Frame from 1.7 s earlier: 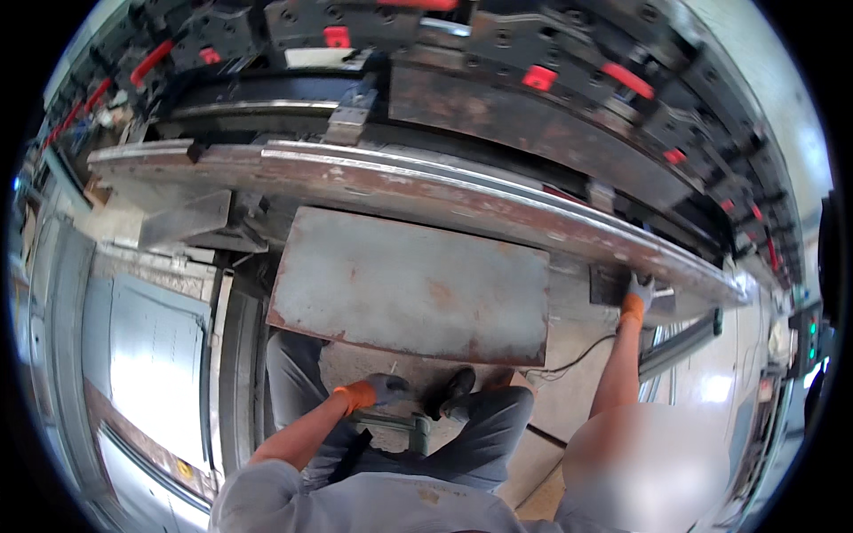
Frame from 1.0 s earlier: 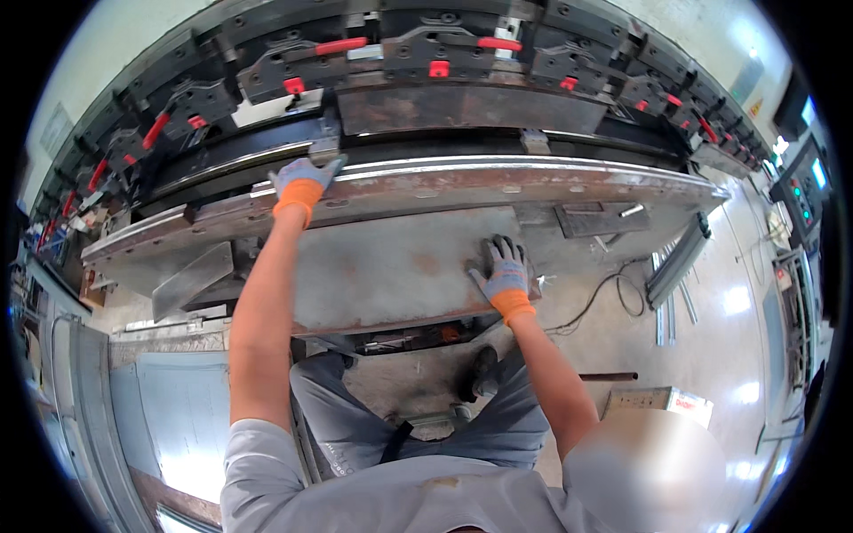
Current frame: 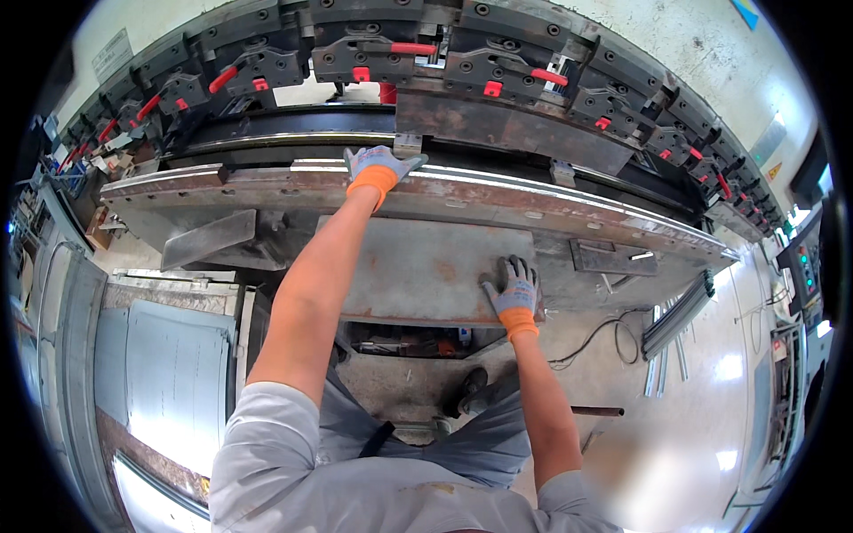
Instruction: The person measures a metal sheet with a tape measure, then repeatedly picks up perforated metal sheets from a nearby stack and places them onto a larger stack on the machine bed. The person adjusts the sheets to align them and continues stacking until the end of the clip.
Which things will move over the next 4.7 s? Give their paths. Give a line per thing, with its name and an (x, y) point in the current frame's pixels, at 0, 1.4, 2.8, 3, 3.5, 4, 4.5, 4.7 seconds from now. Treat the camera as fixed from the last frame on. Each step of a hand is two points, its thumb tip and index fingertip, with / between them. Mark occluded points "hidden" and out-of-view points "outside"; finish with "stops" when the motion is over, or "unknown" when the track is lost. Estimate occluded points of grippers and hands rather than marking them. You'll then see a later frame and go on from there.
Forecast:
left hand: (425, 160)/(387, 168) (223, 431)/(194, 429) (237, 442)/(207, 427) (224, 453)/(205, 458) (228, 473)/(224, 477) (230, 474)/(228, 480) (228, 474)/(236, 479) (220, 475)/(229, 478)
right hand: (487, 284)/(507, 259) (513, 273)/(519, 259) (406, 389)/(402, 375) (351, 390)/(348, 371) (223, 346)/(227, 317) (220, 341)/(227, 312) (219, 345)/(227, 320) (219, 350)/(228, 325)

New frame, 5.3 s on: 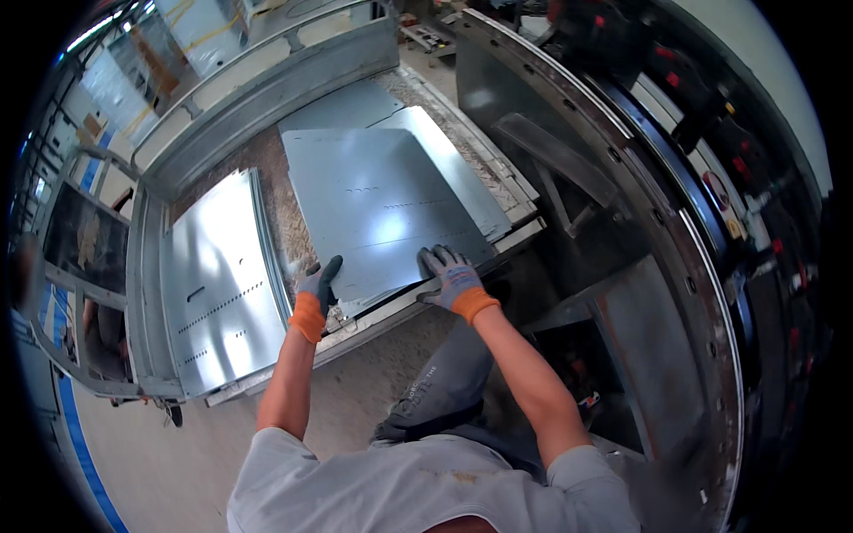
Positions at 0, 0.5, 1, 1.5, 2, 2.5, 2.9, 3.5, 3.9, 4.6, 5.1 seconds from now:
bunch of perforated metal sheets: (380, 211) (468, 167) (500, 215) (588, 357) (647, 416) (646, 406) (643, 405) (626, 393) (637, 357) stops
bunch of perforated metal sheets: (450, 167) (450, 167) (450, 167) (450, 167) (450, 167) (450, 167) (450, 167) (450, 167) (450, 167) (388, 202) (383, 201)
left hand: (341, 257)/(340, 261) (420, 218)/(417, 213) (382, 223)/(413, 236) (481, 317)/(497, 309) (604, 411)/(610, 413) (613, 421)/(619, 430) (618, 425)/(617, 435) (588, 418)/(581, 432) (436, 337)/(430, 341) (350, 284)/(351, 292) (353, 280)/(354, 295)
right hand: (428, 288)/(436, 242) (481, 242)/(487, 240) (505, 263)/(511, 255) (636, 417)/(640, 401) (624, 470)/(627, 453) (639, 407)/(640, 387) (611, 418)/(609, 400) (563, 446)/(571, 433) (516, 417)/(517, 404) (479, 225)/(504, 214) (480, 219)/(504, 211)

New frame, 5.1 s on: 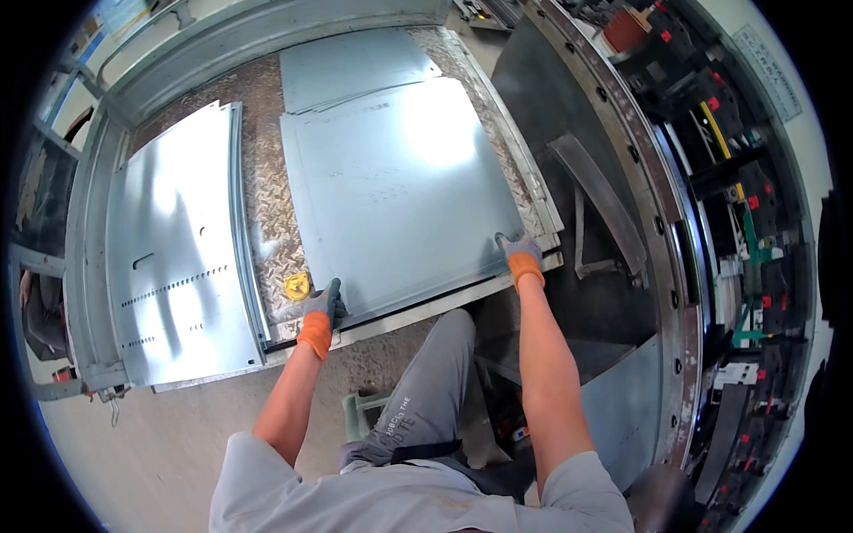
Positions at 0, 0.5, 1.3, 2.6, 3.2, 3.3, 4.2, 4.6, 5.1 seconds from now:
bunch of perforated metal sheets: (400, 197) (400, 193) (439, 233) (553, 409) (599, 461) (627, 407) stops
bunch of perforated metal sheets: hidden hidden (552, 432) (552, 432) (552, 432) (552, 432) (415, 204) (385, 192) (398, 196)
left hand: (338, 280)/(336, 298) (326, 275)/(326, 297) (475, 202)/(464, 216) (470, 398)/(477, 374) (567, 499)/(561, 493) (533, 497)/(538, 475) (369, 317)/(336, 285) (373, 319)/(338, 285) (366, 318)/(335, 287)
right hand: (498, 237)/(523, 233) (490, 243)/(512, 237) (431, 286)/(452, 256) (599, 499)/(605, 490) (634, 520)/(643, 511) (628, 526)/(638, 517) (503, 245)/(531, 236) (495, 232)/(529, 229) (499, 238)/(529, 235)

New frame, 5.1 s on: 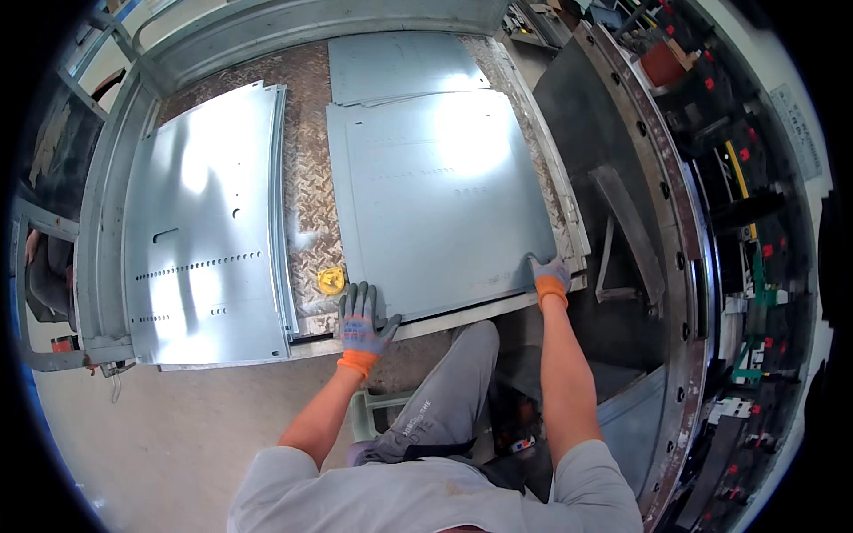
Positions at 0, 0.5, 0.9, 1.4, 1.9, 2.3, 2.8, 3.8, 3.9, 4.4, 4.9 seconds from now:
bunch of perforated metal sheets: (443, 203) (454, 202) (474, 206) (469, 224) (469, 255) (460, 269) (475, 344) (607, 249) (617, 245) (642, 306) (579, 416)
left hand: (398, 320)/(370, 286) (404, 146)/(385, 124) (416, 114)/(396, 104) (392, 124)/(374, 123) (396, 200)/(381, 186) (391, 332)/(405, 336) (366, 355)/(359, 342) (479, 255)/(475, 268) (479, 253)/(480, 270) (458, 243)/(479, 244) (384, 350)/(405, 336)
right hand: (531, 256)/(558, 255) (530, 253)/(554, 260) (535, 255)/(554, 263) (533, 255)/(552, 261) (500, 304)/(496, 306) (451, 316)/(443, 314) (432, 358)/(413, 357) (636, 313)/(644, 304) (651, 304)/(658, 295) (644, 324)/(641, 321) (632, 358)/(627, 337)

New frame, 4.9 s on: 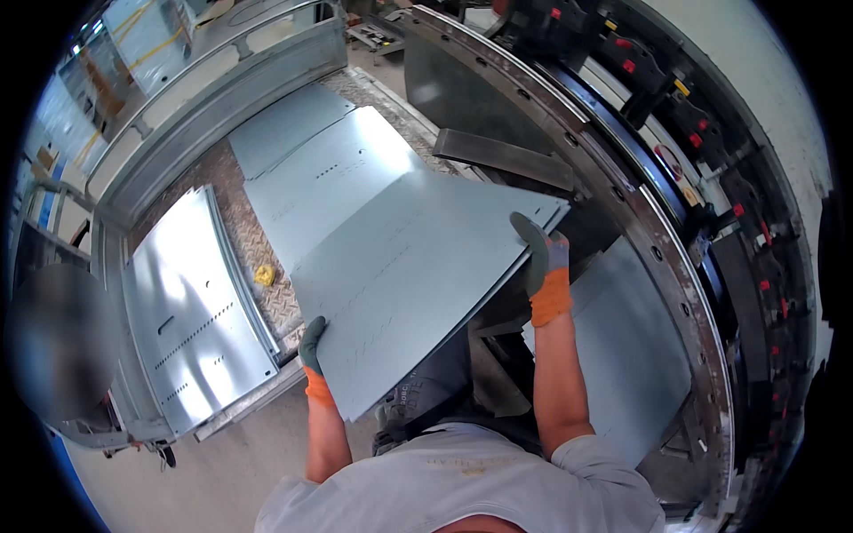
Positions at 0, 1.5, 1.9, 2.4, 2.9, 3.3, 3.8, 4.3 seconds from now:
bunch of perforated metal sheets: (413, 273) (502, 384) (593, 397) (631, 400) (615, 368) (611, 357) (618, 354) (620, 353)
left hand: (321, 323)/(336, 309) (363, 418)/(386, 369) (555, 429)/(563, 410) (604, 461)/(601, 471) (529, 333)/(550, 335) (529, 322)/(552, 322) (284, 275)/(263, 267) (283, 277)/(266, 270)
right hand: (530, 230)/(517, 217) (628, 374)/(622, 362) (665, 432)/(663, 423) (703, 435)/(710, 426) (577, 447)/(619, 425) (574, 443)/(617, 412) (587, 401)/(607, 370) (556, 383)/(572, 355)

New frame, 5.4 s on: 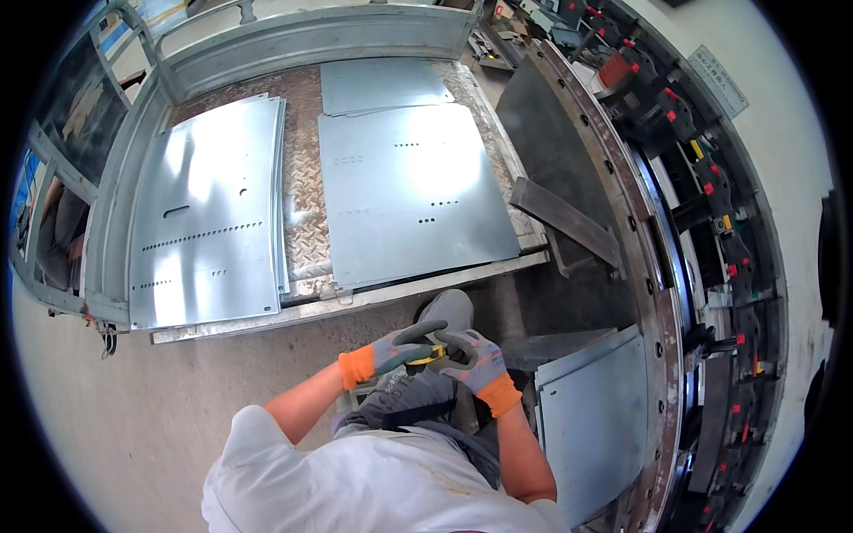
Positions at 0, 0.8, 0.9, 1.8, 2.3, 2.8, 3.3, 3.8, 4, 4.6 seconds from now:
yellow tape measure: (424, 354) (322, 328) (304, 309) (325, 128) (323, 120) (321, 116) (311, 116) (307, 121) (315, 119) (337, 163)
left hand: (430, 351)/(443, 326) (341, 338)/(348, 331) (317, 320)/(321, 322) (324, 135)/(321, 137) (323, 126)/(320, 127) (321, 121)/(318, 122) (310, 118)/(305, 120) (306, 121)/(298, 126) (314, 119)/(305, 124) (337, 149)/(337, 155)
right hand: (440, 366)/(442, 340) (535, 283)/(530, 283) (546, 229)/(538, 235) (418, 245)/(438, 221) (418, 245)/(437, 219) (418, 244)/(437, 218) (419, 246)/(439, 220) (420, 244)/(438, 218) (421, 247)/(441, 220) (415, 238)/(433, 218)

